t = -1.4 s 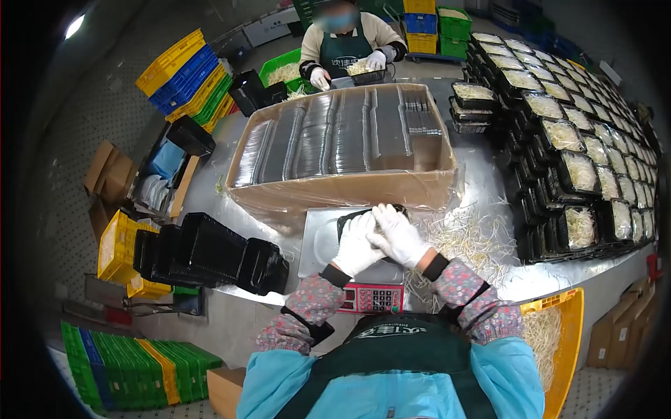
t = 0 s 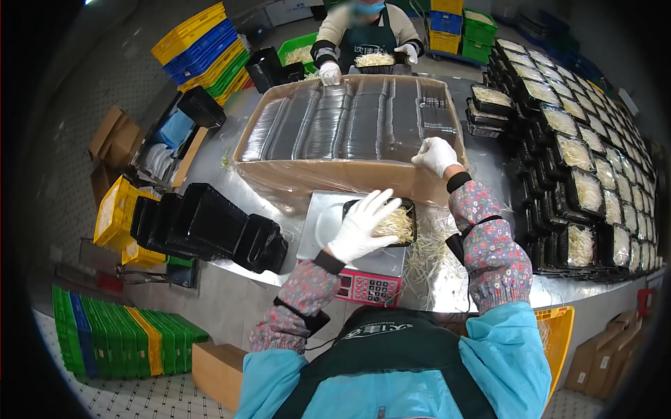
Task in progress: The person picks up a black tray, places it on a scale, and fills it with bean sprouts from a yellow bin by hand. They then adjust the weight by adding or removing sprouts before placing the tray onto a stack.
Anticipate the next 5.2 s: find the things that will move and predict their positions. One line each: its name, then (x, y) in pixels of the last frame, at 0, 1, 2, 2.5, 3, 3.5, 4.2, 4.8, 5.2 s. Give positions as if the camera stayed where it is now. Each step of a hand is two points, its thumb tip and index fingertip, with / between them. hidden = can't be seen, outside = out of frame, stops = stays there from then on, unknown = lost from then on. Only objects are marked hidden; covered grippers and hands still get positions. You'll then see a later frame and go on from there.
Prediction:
black tray filled with bean sprouts: (380, 222) (375, 224) (379, 224) (353, 220) (344, 215) (354, 219) (591, 241) stops
clear plastic lid: (440, 131) (372, 224) (379, 223) (353, 219) (344, 214) (354, 217) (593, 238) stops
left hand: (394, 232)/(397, 204) (338, 232)/(336, 213) (345, 227)/(345, 225) (323, 233)/(320, 235) (365, 229)/(349, 193) (365, 231)/(365, 203) (397, 215)/(394, 192) (324, 208)/(318, 192) (324, 203)/(315, 189)
right hand: (415, 161)/(423, 158) (409, 234)/(405, 199) (410, 229)/(419, 228) (385, 239)/(390, 233) (367, 216)/(377, 185) (360, 205)/(368, 194) (588, 259)/(589, 264) (541, 260)/(542, 261) (582, 233)/(596, 226)

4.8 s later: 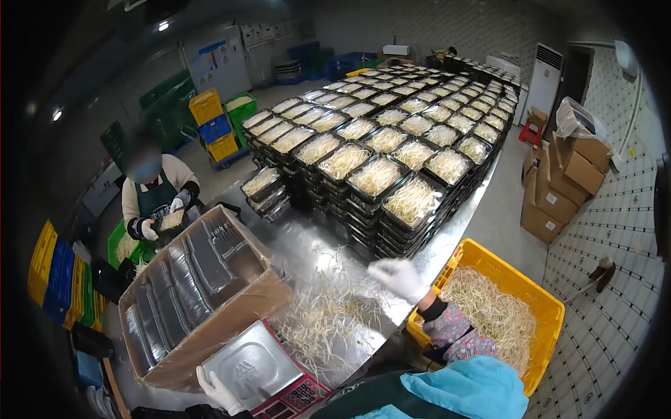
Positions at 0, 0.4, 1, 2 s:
right hand: (373, 271)/(378, 268) (395, 209)/(404, 188) unknown

